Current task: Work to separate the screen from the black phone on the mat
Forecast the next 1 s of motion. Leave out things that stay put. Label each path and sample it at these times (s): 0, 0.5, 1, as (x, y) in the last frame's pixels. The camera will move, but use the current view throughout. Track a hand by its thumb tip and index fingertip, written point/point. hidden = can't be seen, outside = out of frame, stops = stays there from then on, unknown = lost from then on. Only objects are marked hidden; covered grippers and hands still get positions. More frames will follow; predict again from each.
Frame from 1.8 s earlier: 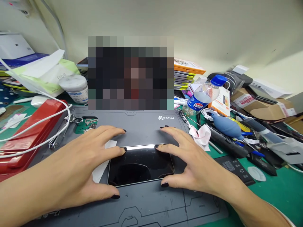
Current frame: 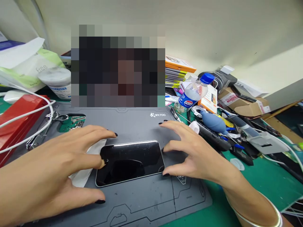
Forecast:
right hand: (159, 169)/(166, 154) (161, 177)/(164, 162) (160, 184)/(164, 167)

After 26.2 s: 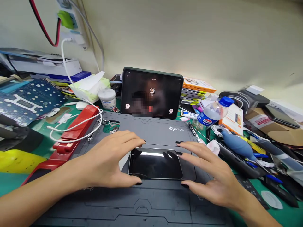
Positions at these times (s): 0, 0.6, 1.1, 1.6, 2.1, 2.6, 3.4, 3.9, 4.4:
black-edged glass screen panel: (158, 161) (158, 163) (155, 164) (156, 166) (158, 167) (158, 167) (158, 167) (157, 166) (160, 171)
left hand: (136, 177)/(143, 148) (126, 142)/(129, 148) (131, 178)/(134, 152) (128, 178)/(133, 157) (133, 177)/(128, 162) (136, 171)/(138, 155) (136, 175)/(128, 164) (129, 177)/(131, 162) unknown
right hand: (181, 172)/(175, 157) (182, 166)/(176, 156) (173, 169)/(169, 160) (176, 175)/(170, 159) (180, 180)/(172, 166) (182, 176)/(172, 163) (183, 177)/(172, 164) (181, 175)/(172, 164) (180, 176)/(172, 165)

